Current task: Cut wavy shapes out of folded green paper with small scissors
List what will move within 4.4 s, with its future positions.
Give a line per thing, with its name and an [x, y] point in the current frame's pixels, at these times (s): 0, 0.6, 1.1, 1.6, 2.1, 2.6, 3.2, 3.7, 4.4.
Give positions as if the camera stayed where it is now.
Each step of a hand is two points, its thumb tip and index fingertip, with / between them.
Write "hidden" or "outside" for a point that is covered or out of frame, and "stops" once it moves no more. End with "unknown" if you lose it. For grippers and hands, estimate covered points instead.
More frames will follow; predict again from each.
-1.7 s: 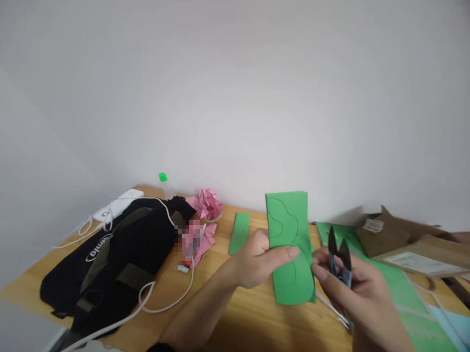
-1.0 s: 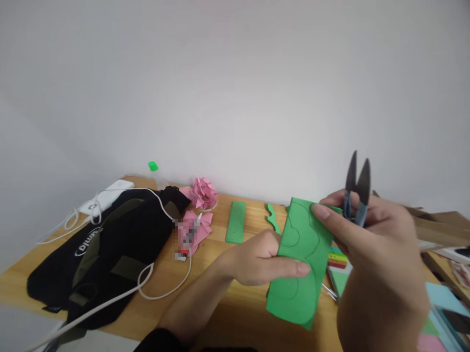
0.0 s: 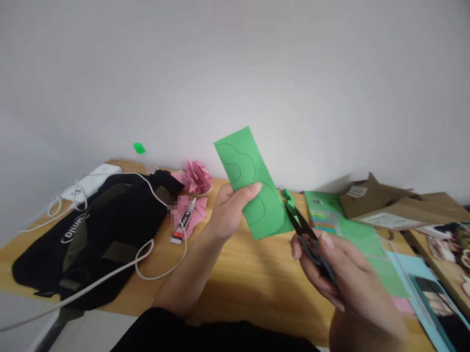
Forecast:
folded green paper with drawn wavy lines: [251, 184] [247, 181] [259, 189] [256, 185] [255, 183] [259, 187] [264, 192] stops
small black and blue scissors: [308, 240] [308, 246] [306, 239] [308, 239] [316, 242] [312, 241] [304, 229] [300, 221] [301, 221]
left hand: [261, 183]/[264, 194] [259, 182]/[261, 195] [273, 198]/[268, 223] [269, 192]/[269, 218] [269, 191]/[269, 217] [272, 196]/[268, 224] [281, 200]/[277, 222] [278, 194]/[279, 211] [280, 194]/[281, 212]
right hand: [314, 230]/[293, 257] [310, 231]/[293, 263] [308, 224]/[291, 258] [309, 223]/[295, 257] [326, 232]/[311, 270] [319, 231]/[307, 268] [307, 217]/[300, 255] [302, 210]/[311, 252] [302, 212]/[310, 251]

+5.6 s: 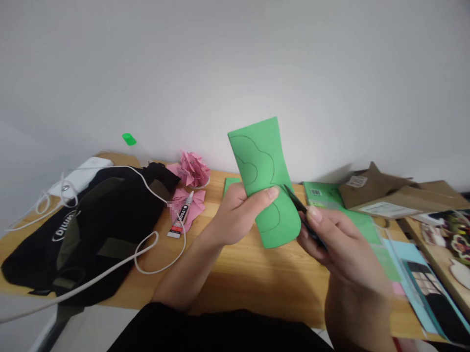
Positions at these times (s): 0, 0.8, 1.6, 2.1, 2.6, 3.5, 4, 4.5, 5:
folded green paper with drawn wavy lines: [265, 183] [265, 182] [264, 183] [267, 186] [266, 187] [270, 190] stops
left hand: [280, 187]/[273, 213] [280, 187]/[266, 212] [278, 187]/[268, 215] [281, 191]/[268, 216] [280, 191]/[268, 216] [279, 196]/[272, 214] stops
right hand: [308, 208]/[318, 247] [307, 206]/[319, 247] [310, 207]/[323, 251] [308, 209]/[323, 251] [305, 210]/[321, 248] [307, 213]/[329, 252] stops

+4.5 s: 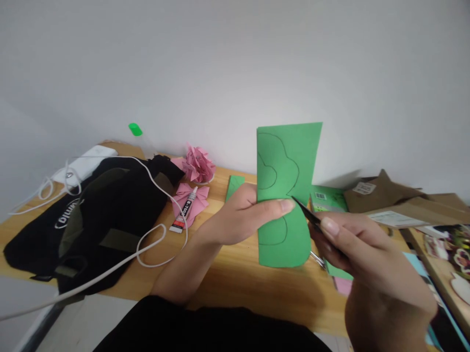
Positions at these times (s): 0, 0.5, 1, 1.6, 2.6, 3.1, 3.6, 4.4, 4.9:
folded green paper with drawn wavy lines: [285, 195] [286, 195] [279, 191] [287, 201] [291, 201] [292, 201] [291, 201] [290, 207] [288, 207]
small black and blue scissors: [316, 222] [316, 222] [327, 229] [318, 224] [314, 217] [314, 218] [314, 218] [312, 222] [309, 222]
left hand: [294, 202]/[288, 217] [293, 202]/[290, 214] [291, 199]/[289, 211] [299, 215]/[298, 222] [300, 215]/[301, 222] [300, 215]/[300, 226] [300, 215]/[298, 228] [299, 221]/[293, 233] [295, 221]/[291, 232]
right hand: [320, 219]/[344, 259] [321, 220]/[342, 260] [338, 226]/[353, 268] [322, 221]/[333, 258] [317, 213]/[337, 255] [317, 211]/[339, 256] [316, 211]/[338, 258] [316, 222]/[342, 255] [312, 220]/[339, 253]

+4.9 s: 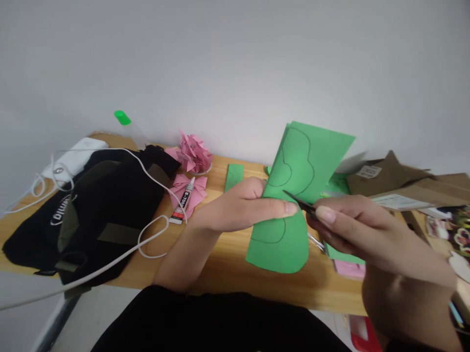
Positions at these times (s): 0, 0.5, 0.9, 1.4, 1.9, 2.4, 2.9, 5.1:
folded green paper with drawn wavy lines: [289, 196] [289, 194] [288, 190] [295, 194] [297, 214] [286, 184] [296, 204] [316, 215]
small black and blue scissors: [311, 210] [313, 209] [368, 174] [347, 175] [328, 186] [387, 195] [368, 211] hidden
left hand: [297, 211]/[293, 222] [302, 208]/[298, 217] [304, 201]/[299, 209] [304, 206]/[293, 219] [295, 195]/[275, 214] [277, 160]/[264, 192] [288, 162]/[267, 180] [292, 180]/[284, 199]
right hand: [315, 208]/[343, 241] [319, 212]/[339, 244] [354, 186]/[330, 194] [308, 186]/[346, 209] [304, 205]/[317, 213] [382, 192]/[333, 193] [345, 213]/[324, 204] unknown

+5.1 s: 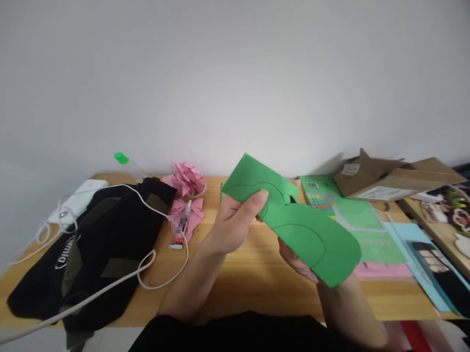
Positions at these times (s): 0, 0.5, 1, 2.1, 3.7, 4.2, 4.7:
left hand: [261, 191]/[263, 208] [268, 194]/[283, 202] [269, 191]/[273, 215] [267, 189]/[269, 217] stops

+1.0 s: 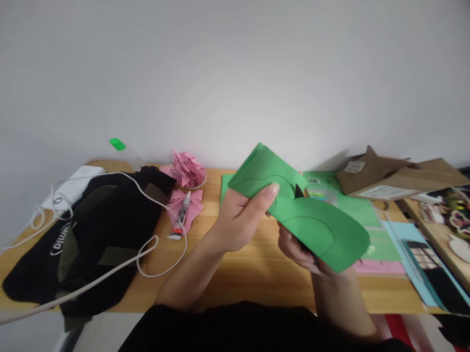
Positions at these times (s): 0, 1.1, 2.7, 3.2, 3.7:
left hand: [277, 185]/[279, 211] [274, 184]/[274, 213] stops

